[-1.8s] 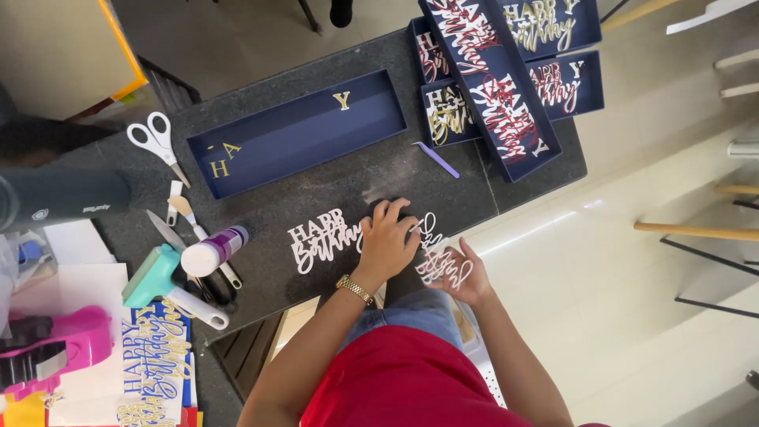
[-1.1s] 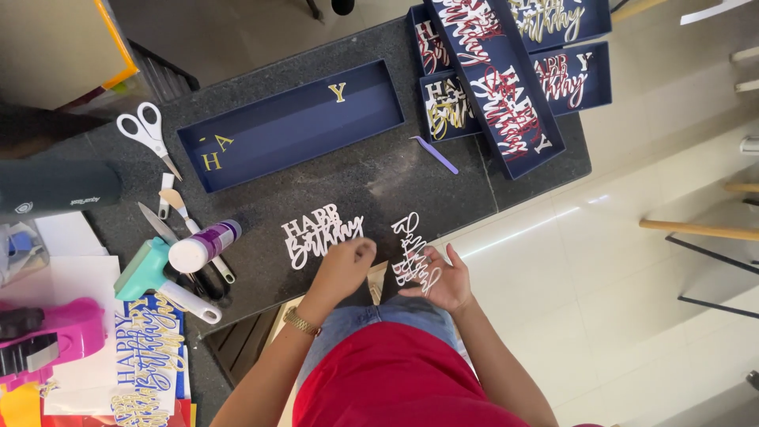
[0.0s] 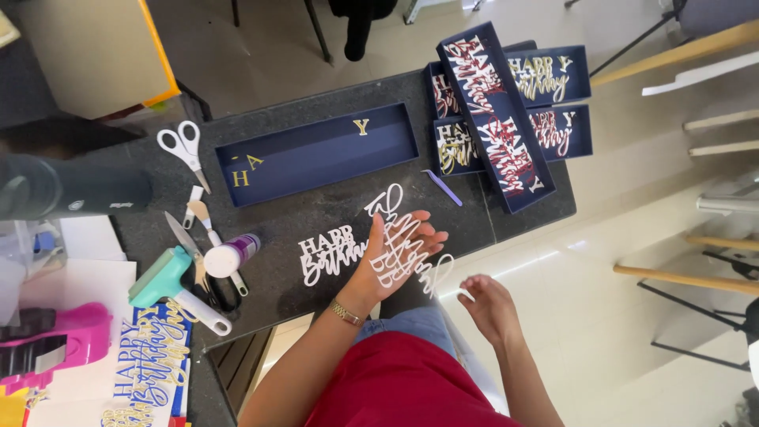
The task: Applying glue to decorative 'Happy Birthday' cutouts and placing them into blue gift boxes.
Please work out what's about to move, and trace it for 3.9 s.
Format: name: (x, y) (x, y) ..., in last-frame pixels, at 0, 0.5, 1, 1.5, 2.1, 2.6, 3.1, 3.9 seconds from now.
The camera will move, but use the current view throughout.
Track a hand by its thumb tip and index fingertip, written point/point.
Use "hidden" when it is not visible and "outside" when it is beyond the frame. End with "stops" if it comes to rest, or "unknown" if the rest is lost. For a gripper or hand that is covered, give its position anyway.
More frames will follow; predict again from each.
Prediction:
gold foil Birthday cutout: (406, 242) (435, 285) (431, 339) (387, 286) (332, 259) stops
left hand: (372, 215)/(426, 213) (418, 284)/(485, 272) (413, 357)/(491, 351) (291, 275)/(323, 239) (295, 295)/(280, 277) (309, 284)/(293, 268) (306, 281)/(296, 265) (310, 281)/(304, 267)
right hand: (480, 278)/(473, 279) (470, 278)/(460, 251) (471, 344)/(396, 336) (418, 330)/(404, 279) (345, 270)/(333, 246) (350, 266)/(337, 244) stops

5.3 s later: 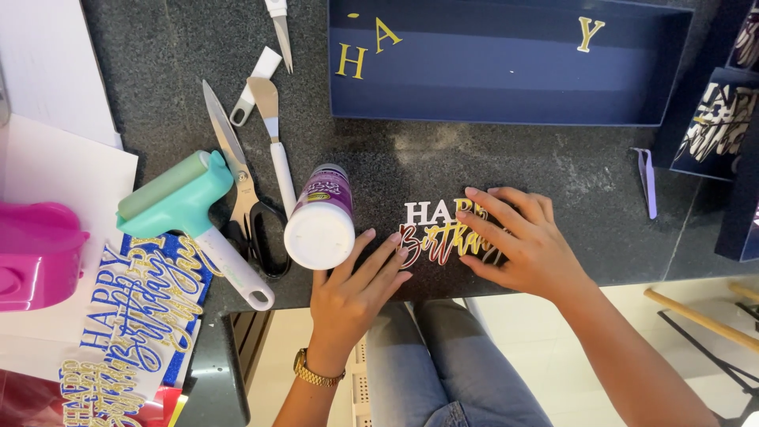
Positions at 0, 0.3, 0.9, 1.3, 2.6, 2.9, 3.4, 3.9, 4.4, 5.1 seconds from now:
gold foil Birthday cutout: (452, 238) (456, 238) (456, 236) (461, 240) (457, 251) (535, 302) outside outside outside hidden
white Happy Birthday backing cutout: (446, 230) (446, 230) (446, 230) (446, 230) (452, 241) (524, 280) (749, 419) outside outside hidden
left hand: (408, 267)/(408, 250) (417, 275)/(409, 241) (454, 285)/(445, 236) (444, 277)/(436, 200) (444, 278)/(403, 190) (487, 321)/(489, 283) outside outside unknown
right hand: (461, 253)/(458, 218) (523, 236)/(530, 208) (490, 307)/(470, 302) (519, 259)/(522, 241) (496, 228)/(514, 207) (593, 263)/(615, 242) outside outside outside unknown

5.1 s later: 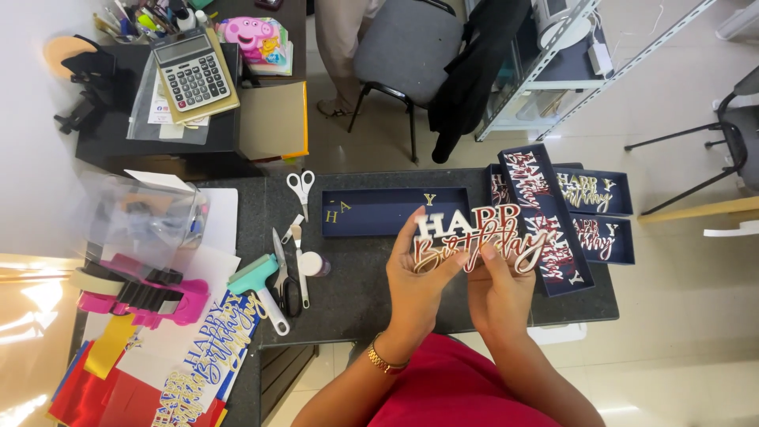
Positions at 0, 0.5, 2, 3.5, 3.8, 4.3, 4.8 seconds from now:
gold foil Birthday cutout: (480, 244) (476, 238) (470, 233) (474, 229) (468, 237) (481, 236) (489, 238)
white Happy Birthday backing cutout: (473, 238) (469, 232) (464, 228) (467, 224) (463, 231) (477, 229) (485, 231)
left hand: (465, 257)/(421, 208) (464, 251)/(415, 208) (463, 248)/(410, 201) (461, 250)/(412, 203) (457, 256)/(409, 200) (437, 241)/(436, 230) (442, 246)/(439, 227)
right hand: (485, 240)/(490, 236) (496, 249)/(497, 247) (546, 240)/(527, 220) (509, 251)/(509, 247) (560, 236)/(522, 197) (520, 222)/(522, 220) (533, 219)/(534, 218)

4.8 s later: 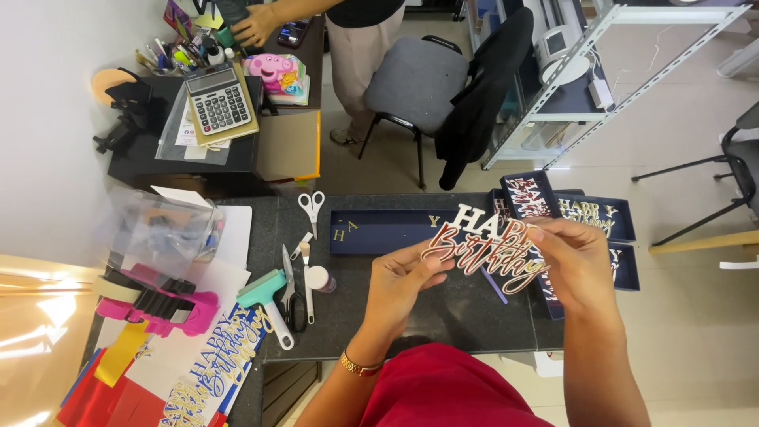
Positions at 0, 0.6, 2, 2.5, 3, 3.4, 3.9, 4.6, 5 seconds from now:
gold foil Birthday cutout: (489, 251) (496, 253) (471, 258) (470, 264) (472, 256) (465, 246) (453, 243) (455, 244) (452, 250)
white Happy Birthday backing cutout: (485, 244) (494, 245) (468, 251) (467, 257) (470, 249) (463, 239) (451, 236) (454, 238) (451, 244)
left hand: (443, 256)/(442, 240) (441, 262)/(439, 250) (463, 267)/(454, 255) (464, 270)/(457, 253) (466, 278)/(453, 241) (459, 261)/(438, 227) (454, 254)/(415, 212) (467, 264)/(419, 213) (478, 265)/(425, 211)
right hand: (531, 235)/(532, 235) (543, 239)/(543, 238) (492, 262)/(497, 257) (486, 260)/(485, 248) (488, 252)/(495, 253) (477, 259)/(479, 247) stops

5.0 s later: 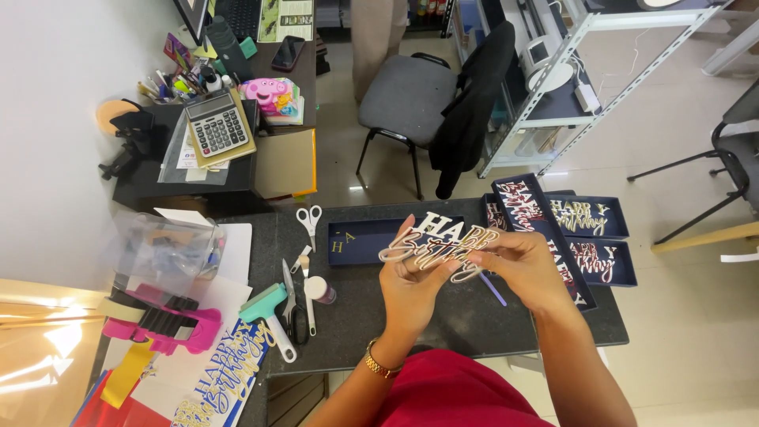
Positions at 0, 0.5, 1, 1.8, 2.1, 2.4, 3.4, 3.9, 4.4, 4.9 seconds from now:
gold foil Birthday cutout: (439, 250) (440, 237) (431, 237) (445, 247) (441, 254) (443, 253) (439, 247) (430, 243) (426, 242) (420, 246)
white Happy Birthday backing cutout: (438, 244) (438, 230) (429, 230) (444, 239) (441, 246) (445, 246) (438, 240) (428, 236) (425, 235) (418, 239)
left hand: (464, 263)/(411, 214) (463, 257)/(411, 212) (447, 243)/(400, 207) (456, 253)/(445, 237) (452, 252)/(446, 247) (449, 249)/(444, 245) (445, 256)/(436, 242) (450, 260)/(441, 251) (446, 262)/(439, 258) (442, 263)/(434, 260)
right hand: (466, 261)/(468, 249) (475, 240)/(477, 235) (466, 245)/(466, 228) (465, 237)/(467, 240) (457, 256)/(452, 237) (455, 250)/(459, 250) (449, 255)/(453, 248) (452, 266)/(456, 253) (453, 274)/(458, 269) (461, 276)/(463, 270)

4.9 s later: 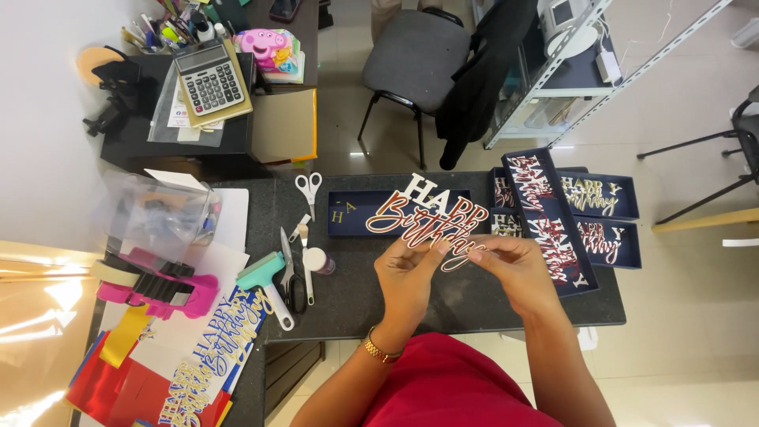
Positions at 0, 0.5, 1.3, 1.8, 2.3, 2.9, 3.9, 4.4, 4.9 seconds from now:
gold foil Birthday cutout: (427, 224) (417, 229) (425, 238) (435, 240) (441, 246) (420, 292) stops
white Happy Birthday backing cutout: (426, 217) (414, 222) (422, 232) (431, 234) (438, 240) (419, 289) stops
gold letter H: (337, 217) (337, 217) (337, 217) (337, 217) (337, 217) (337, 217) (337, 217) (333, 220) (380, 230)
left hand: (449, 243)/(441, 240) (443, 242)/(432, 237) (451, 248)/(438, 239) (434, 245)/(434, 237) (443, 243)/(443, 239) (371, 287)/(353, 267) (390, 295)/(382, 272) (385, 295)/(379, 275) (378, 232)/(399, 228)
right hand: (467, 257)/(470, 250) (452, 260)/(456, 257) (468, 247)/(470, 246) (482, 240)/(479, 220) (471, 240)/(471, 226) (426, 269)/(425, 268) (337, 226)/(340, 214) (335, 223)/(337, 221) (387, 233)/(389, 235)

